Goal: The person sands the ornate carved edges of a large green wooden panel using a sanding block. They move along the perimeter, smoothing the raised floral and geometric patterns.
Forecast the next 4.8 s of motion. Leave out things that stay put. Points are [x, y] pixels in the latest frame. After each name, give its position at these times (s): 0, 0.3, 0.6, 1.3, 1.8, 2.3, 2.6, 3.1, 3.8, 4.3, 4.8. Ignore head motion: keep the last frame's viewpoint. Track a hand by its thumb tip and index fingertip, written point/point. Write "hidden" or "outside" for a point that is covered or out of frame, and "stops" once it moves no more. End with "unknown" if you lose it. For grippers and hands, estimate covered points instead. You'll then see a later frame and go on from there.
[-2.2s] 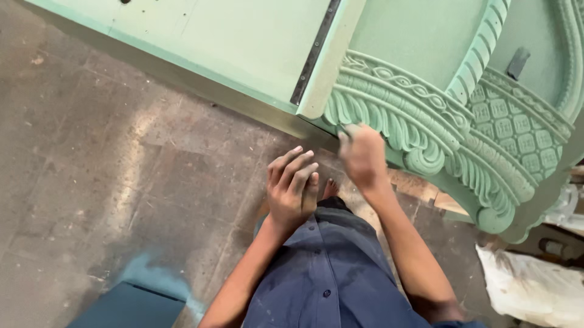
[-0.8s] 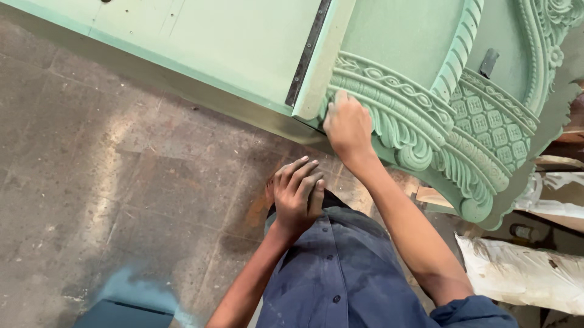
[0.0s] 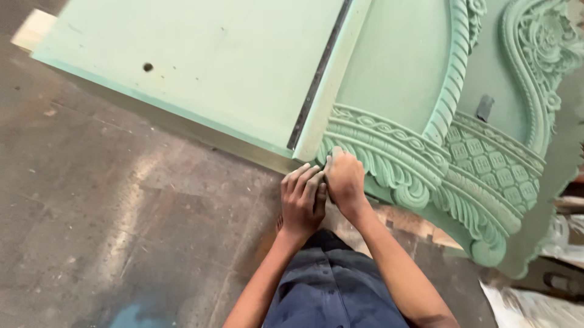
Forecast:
dark grey sanding pad: [328, 160] [327, 175] [327, 181] [349, 191] [331, 153] [353, 147] [371, 158] [378, 147] [388, 148] [435, 181] [415, 189]
left hand: [322, 181]/[320, 170] [318, 181]/[318, 166] [319, 198]/[322, 178] [296, 188]/[316, 165] [301, 188]/[315, 167] [311, 180]/[321, 161] [313, 179]/[325, 158] [312, 176]/[326, 159] [312, 170]/[325, 156] [350, 169]/[357, 136] [356, 176]/[366, 144]
right hand: [327, 151]/[331, 153] [333, 163]/[335, 158] [333, 177]/[335, 171] [347, 196]/[351, 196] [334, 161]/[336, 160] [346, 160]/[347, 143] [367, 167]/[358, 145] [363, 165]/[357, 140] [368, 158]/[366, 140] [400, 167]/[410, 158] [397, 177]/[406, 172]

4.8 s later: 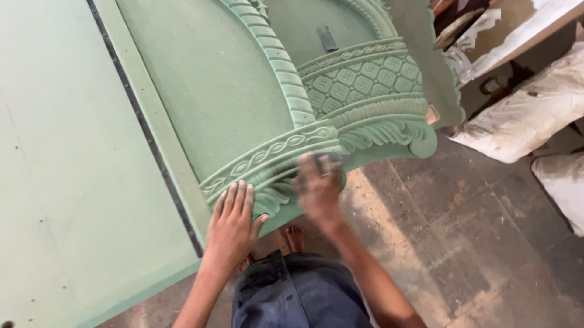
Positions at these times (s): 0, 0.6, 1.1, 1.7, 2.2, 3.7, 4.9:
dark grey sanding pad: [323, 162] [343, 152] [253, 178] [240, 170] [268, 167] hidden hidden
left hand: [268, 213]/[250, 183] [268, 213]/[252, 185] [261, 191]/[250, 161] [264, 180]/[250, 180] [282, 175]/[273, 176] [301, 177]/[321, 158] [333, 161]/[345, 134]
right hand: [301, 170]/[307, 154] [310, 169]/[318, 148] [273, 171]/[267, 168] [326, 160]/[334, 155] [328, 170]/[331, 162] [323, 177]/[336, 166] [324, 175]/[333, 162]

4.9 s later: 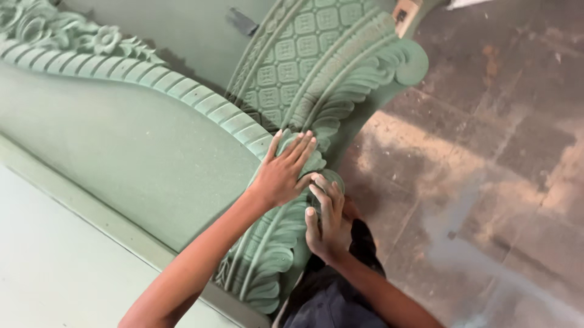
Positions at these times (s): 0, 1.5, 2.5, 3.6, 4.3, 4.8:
dark grey sanding pad: hidden [269, 191] [253, 249] [253, 221] [243, 217] [254, 210]
left hand: [312, 177]/[310, 140] [298, 226]/[280, 186] [255, 275]/[250, 266] [232, 282]/[218, 248] [242, 268]/[233, 239] [252, 262]/[241, 232]
right hand: [308, 207]/[311, 184] [305, 207]/[307, 179] [242, 254]/[246, 244] [245, 221]/[254, 217] [245, 221]/[253, 220] [256, 210]/[263, 210]

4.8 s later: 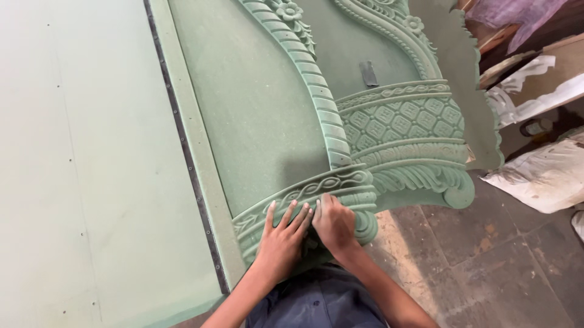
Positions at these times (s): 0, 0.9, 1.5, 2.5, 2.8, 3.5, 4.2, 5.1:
dark grey sanding pad: [320, 202] [327, 192] [342, 199] [355, 186] [363, 183] [407, 204] [353, 199] [314, 225]
left hand: [299, 240]/[310, 210] [303, 236]/[315, 207] [307, 237]/[322, 206] [306, 232]/[320, 201] [306, 232]/[320, 201] [345, 235]/[342, 195] [275, 280]/[266, 244] [261, 288]/[260, 262]
right hand: [322, 204]/[327, 207] [327, 202]/[331, 205] [340, 202]/[345, 204] [355, 189]/[361, 193] [359, 189]/[365, 193] [399, 201]/[405, 202] [316, 230]/[318, 201] [294, 256]/[290, 224]

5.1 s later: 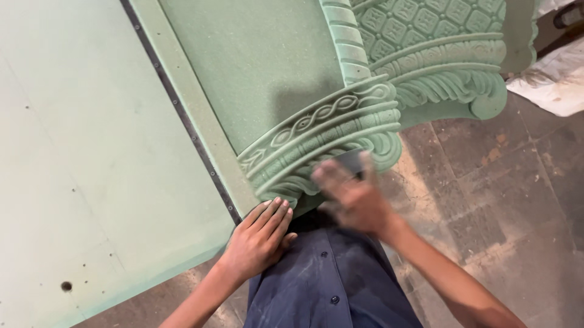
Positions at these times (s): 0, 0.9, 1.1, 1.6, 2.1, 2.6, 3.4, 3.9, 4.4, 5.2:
dark grey sanding pad: [345, 165] [385, 159] [384, 167] [383, 146] [382, 135] [373, 142] [309, 153] [305, 154] [287, 161] [288, 156]
left hand: [294, 233]/[290, 208] [298, 229]/[296, 191] [300, 229]/[297, 191] [301, 227]/[298, 191] [304, 224]/[301, 192] [304, 223]/[302, 197] [290, 210]/[284, 194] [250, 227]/[243, 205] [233, 207]/[223, 180] [276, 203]/[265, 173]
right hand: [324, 197]/[318, 165] [365, 186]/[362, 146] [364, 178]/[365, 145] [388, 169]/[369, 141] [391, 151]/[366, 137] [389, 157]/[360, 143] [313, 174]/[302, 151] [297, 181]/[287, 157] [285, 183]/[274, 154] [278, 182]/[279, 153]

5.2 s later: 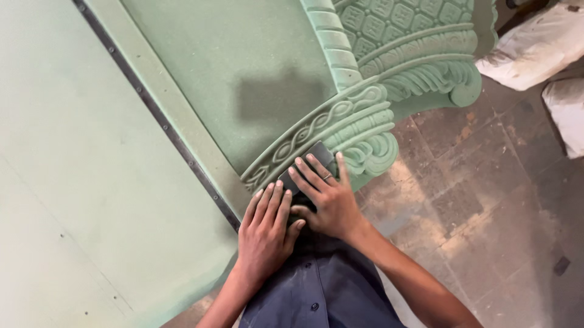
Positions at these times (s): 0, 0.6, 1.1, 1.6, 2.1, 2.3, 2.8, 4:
dark grey sanding pad: [306, 168] [300, 189] [324, 168] [334, 157] [396, 118] [336, 145] [364, 139] [266, 171]
left hand: [303, 220]/[288, 190] [300, 234]/[272, 197] [294, 242]/[262, 202] [297, 236]/[267, 196] [335, 211]/[311, 173] [351, 201]/[323, 171] [311, 209]/[278, 197] [296, 207]/[264, 198]
right hand: [298, 196]/[296, 165] [296, 210]/[287, 182] [325, 188]/[320, 165] [335, 165]/[326, 141] [379, 140]/[393, 109] [329, 174]/[327, 136] [360, 154]/[353, 140] [271, 180]/[268, 166]

